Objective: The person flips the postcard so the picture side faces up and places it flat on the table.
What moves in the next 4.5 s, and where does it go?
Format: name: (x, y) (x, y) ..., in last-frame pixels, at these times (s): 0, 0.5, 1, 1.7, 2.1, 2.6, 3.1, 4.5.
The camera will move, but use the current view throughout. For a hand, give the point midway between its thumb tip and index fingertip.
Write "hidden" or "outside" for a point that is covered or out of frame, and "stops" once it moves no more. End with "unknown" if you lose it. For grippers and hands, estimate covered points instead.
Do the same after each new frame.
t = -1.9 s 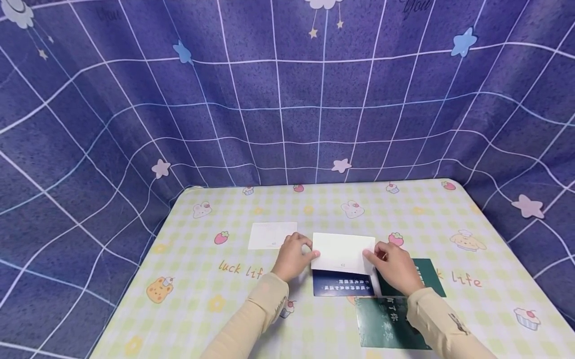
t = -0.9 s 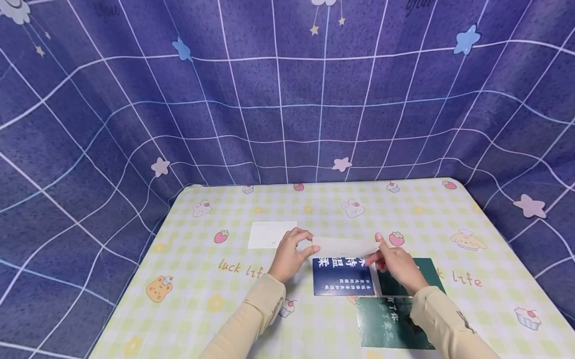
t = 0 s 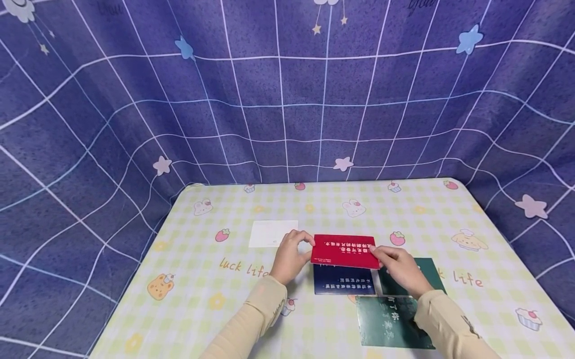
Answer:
red postcard with white back, horizontal text: (345, 251) (346, 251) (346, 249) (353, 242) (362, 237) (375, 232) (384, 230) (398, 232)
left hand: (308, 249) (306, 250) (315, 250) (320, 244) (328, 240) (341, 235) (350, 234) (367, 238)
right hand: (363, 251) (364, 252) (364, 251) (371, 246) (379, 244) (393, 237) (402, 235) (419, 236)

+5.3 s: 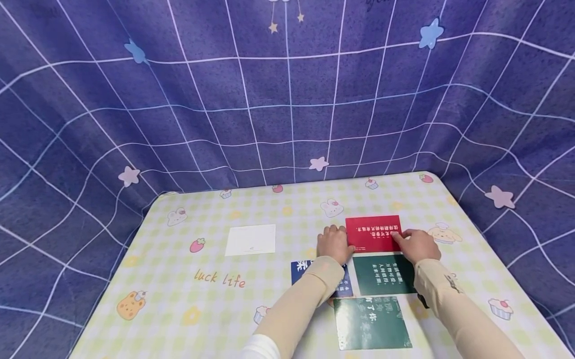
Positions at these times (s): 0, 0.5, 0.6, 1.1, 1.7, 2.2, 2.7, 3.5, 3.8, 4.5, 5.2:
left hand: (344, 239) (343, 240) (343, 240) (343, 241) (342, 237) (341, 234) (331, 234) (292, 234) (282, 235) (258, 238) (239, 242)
right hand: (393, 238) (392, 238) (392, 239) (391, 240) (386, 235) (377, 232) (363, 233) (322, 235) (309, 235) (285, 238) (269, 242)

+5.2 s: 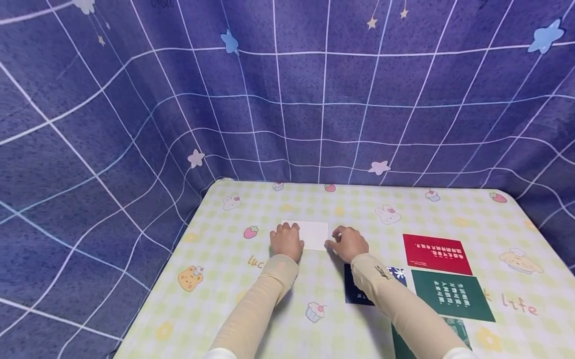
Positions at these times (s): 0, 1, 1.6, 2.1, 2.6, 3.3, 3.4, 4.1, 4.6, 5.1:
red postcard with white back, vertical text: (305, 235) (316, 242) (317, 242) (317, 243) (318, 242) (315, 240) (315, 240) (316, 238) (318, 235) (325, 230)
right hand: (324, 240) (329, 242) (329, 241) (329, 241) (332, 239) (331, 247) (331, 248) (331, 246) (335, 244) (342, 240)

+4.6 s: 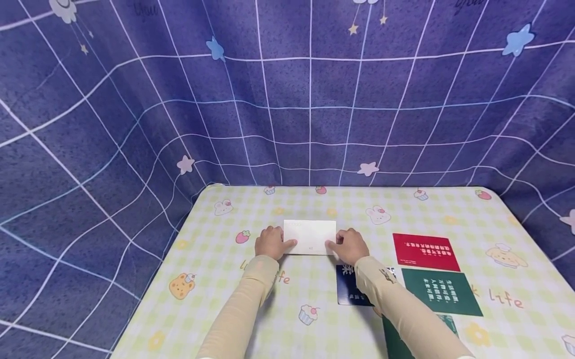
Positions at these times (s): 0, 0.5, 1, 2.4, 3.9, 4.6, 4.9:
red postcard with white back, vertical text: (310, 237) (316, 232) (326, 229) (356, 230) (369, 238) stops
left hand: (283, 242) (288, 237) (298, 234) (324, 234) (332, 236) stops
right hand: (326, 245) (333, 241) (343, 238) (374, 241) (395, 238) (388, 241) (387, 239)

